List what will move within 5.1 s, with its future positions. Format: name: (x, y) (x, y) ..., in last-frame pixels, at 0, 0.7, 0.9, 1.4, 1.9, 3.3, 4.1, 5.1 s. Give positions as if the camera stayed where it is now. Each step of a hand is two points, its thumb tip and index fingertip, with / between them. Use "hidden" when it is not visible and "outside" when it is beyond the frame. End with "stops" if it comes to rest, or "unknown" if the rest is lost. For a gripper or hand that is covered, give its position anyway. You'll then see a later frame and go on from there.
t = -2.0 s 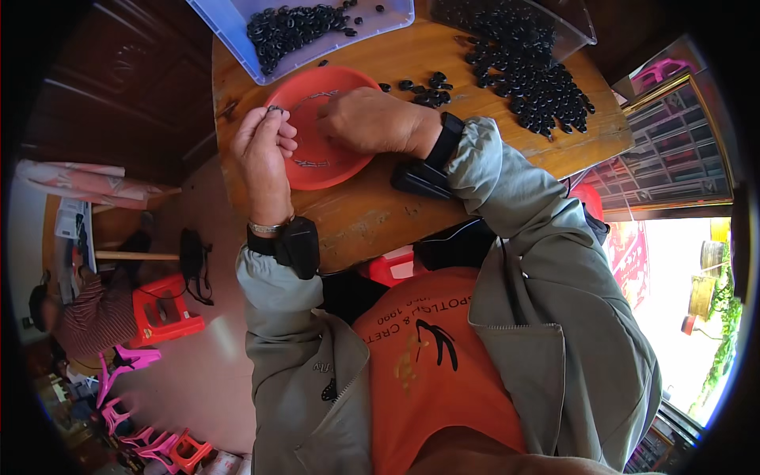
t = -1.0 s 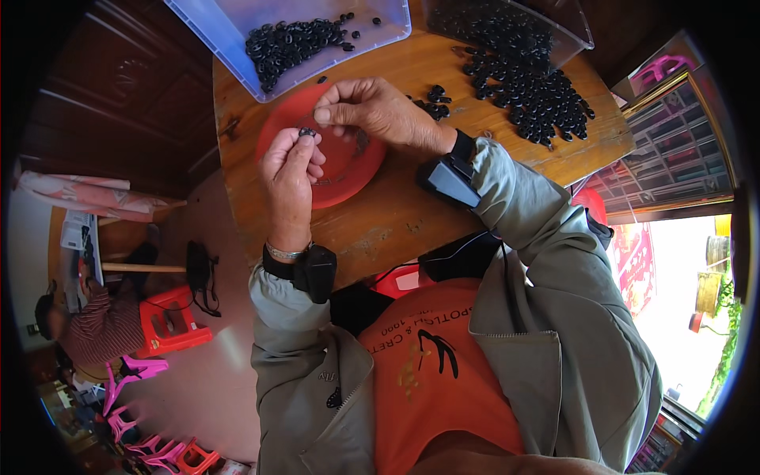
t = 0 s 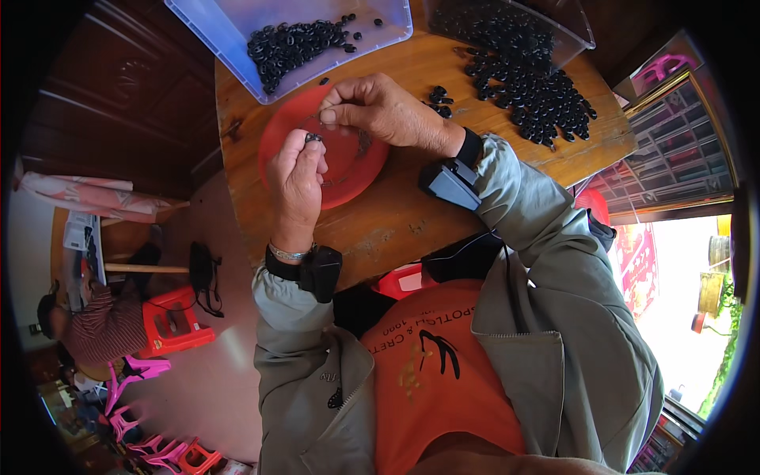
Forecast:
tiny metal spring: (316, 119) (316, 131) (317, 130) (317, 135) hidden hidden (309, 133) (308, 129)
right hand: (325, 119)/(320, 122) (321, 129)/(321, 131) (322, 127)/(324, 130) (322, 131)/(324, 130) (323, 138)/(328, 131) (422, 101)/(421, 94) (391, 103)/(384, 94) (336, 154)/(329, 146)

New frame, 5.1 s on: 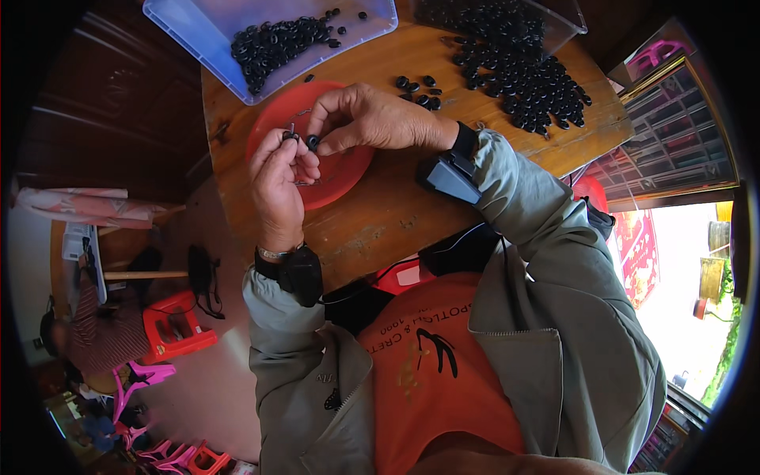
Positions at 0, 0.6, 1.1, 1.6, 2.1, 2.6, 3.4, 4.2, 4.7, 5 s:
small black plastic insert: (290, 137) (297, 137) (303, 138) (307, 140) (310, 140) (309, 140) hidden (307, 138) hidden hidden
black oval plastic shell: (312, 142) (313, 141) (312, 120) (313, 123) (313, 132) (312, 132) (311, 131) (309, 131) (315, 137) (313, 139)
tiny metal spring: (292, 128) (300, 130) (307, 131) (311, 133) hidden hidden hidden hidden hidden hidden
right hand: (321, 152)/(314, 145) (322, 136)/(304, 135) (323, 120)/(308, 115) (323, 125)/(309, 118) (323, 131)/(303, 125) (323, 131)/(304, 125) (323, 132)/(311, 126) (323, 145)/(311, 128) (326, 152)/(311, 134) (325, 152)/(306, 132)

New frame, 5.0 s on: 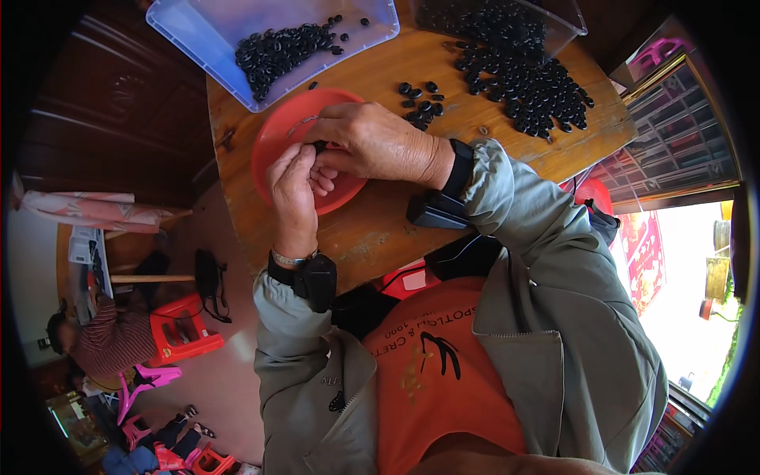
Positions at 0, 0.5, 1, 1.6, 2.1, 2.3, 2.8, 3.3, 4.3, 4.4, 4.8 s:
small black plastic insert: hidden hidden hidden hidden hidden hidden hidden (330, 187) (328, 222) (328, 220) (337, 227)
left hand: (305, 144)/(325, 152) (306, 145)/(326, 159) (303, 141)/(322, 154) (296, 140)/(313, 146) (309, 136)/(320, 143) (312, 134)/(321, 141) (314, 132)/(320, 135) (322, 190)/(331, 194) (323, 225)/(330, 224) (322, 224)/(329, 222) (334, 230)/(338, 227)
right hand: (330, 159)/(311, 139) (329, 158)/(316, 142) (326, 154)/(310, 138) outside (410, 95)/(405, 91) (413, 97)/(412, 95) (310, 112)/(305, 108) (340, 186)/(333, 180) (387, 131)/(386, 118) (388, 121)/(387, 108) (389, 115)/(380, 107)

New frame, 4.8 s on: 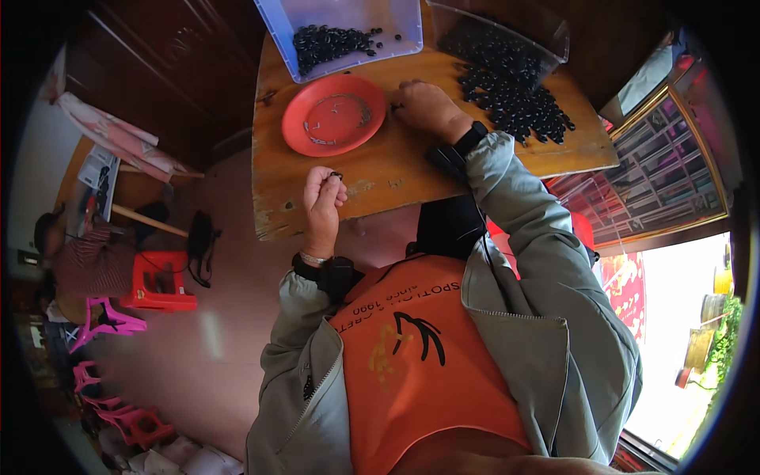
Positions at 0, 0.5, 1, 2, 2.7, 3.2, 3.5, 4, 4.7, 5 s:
small black plastic insert: (336, 176) (345, 175) (344, 176) (341, 175) (324, 179) (327, 191) (334, 192) (341, 198) (344, 202) (346, 204)
tiny metal spring: hidden hidden hidden hidden (337, 146) (341, 182) (340, 188) hidden hidden hidden
left hand: (333, 177)/(336, 176) (342, 177)/(345, 179) (342, 178)/(345, 180) (341, 178)/(344, 179) (319, 181)/(327, 184) (325, 193)/(328, 194) (330, 194)/(330, 197) (339, 202)/(335, 203) (341, 204)/(337, 207) (344, 206)/(339, 209)
right hand: (399, 108)/(394, 102) (366, 111)/(371, 106) (354, 105)/(356, 103) (339, 139)/(330, 140) (345, 149)/(338, 150) (351, 182)/(345, 179) (348, 191)/(344, 187) (354, 195)/(348, 193) (354, 200)/(351, 195) (358, 201)/(351, 196)

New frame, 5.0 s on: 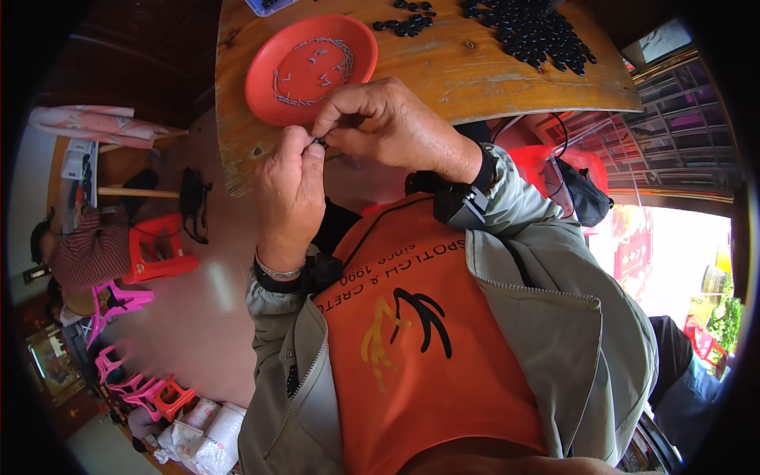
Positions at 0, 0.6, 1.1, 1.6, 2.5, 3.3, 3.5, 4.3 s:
small black plastic insert: (319, 142) (320, 144) (326, 148) (322, 152) (296, 151) (281, 132) (287, 134) (287, 139)
left hand: (316, 145)/(311, 151) (317, 148)/(315, 150) (323, 149)/(318, 155) (322, 154)/(317, 162) (296, 155)/(295, 158) (270, 133)/(282, 129) (275, 135)/(290, 132) (278, 141)/(290, 136)
right hand: (332, 138)/(323, 134) (332, 141)/(326, 131) (338, 143)/(328, 137) (338, 148)/(327, 140) (392, 23)/(393, 16) (322, 134)/(301, 121) (323, 126)/(305, 121) (324, 134)/(307, 126)

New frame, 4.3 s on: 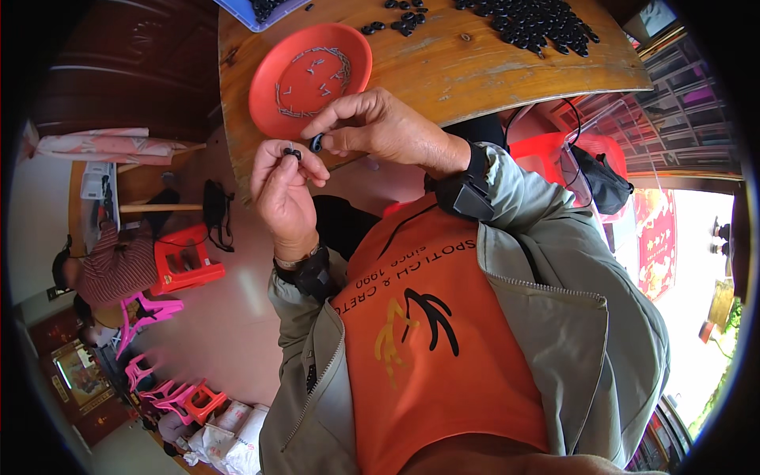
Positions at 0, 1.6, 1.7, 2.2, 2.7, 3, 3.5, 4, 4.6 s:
small black plastic insert: (291, 153) (316, 144) (317, 145) (314, 143) (324, 140) (322, 144) (324, 148) (329, 144) (334, 160)
black oval plastic shell: (316, 142) (319, 130) (318, 137) (315, 137) (325, 129) (324, 136) (327, 141) (331, 139) (337, 152)
left hand: (282, 157)/(294, 149) (317, 149)/(317, 152) (317, 149)/(318, 153) (310, 144)/(315, 153) (319, 141)/(326, 144) (319, 145)/(324, 150) (322, 152)/(323, 159) (325, 150)/(328, 157) (334, 167)/(323, 149)
right hand: (326, 145)/(309, 139) (326, 126)/(323, 127) (326, 133)/(322, 133) (325, 155)/(315, 136) (338, 147)/(323, 126) (337, 143)/(323, 131) (339, 145)/(325, 136) (341, 160)/(328, 138) (352, 174)/(333, 150)

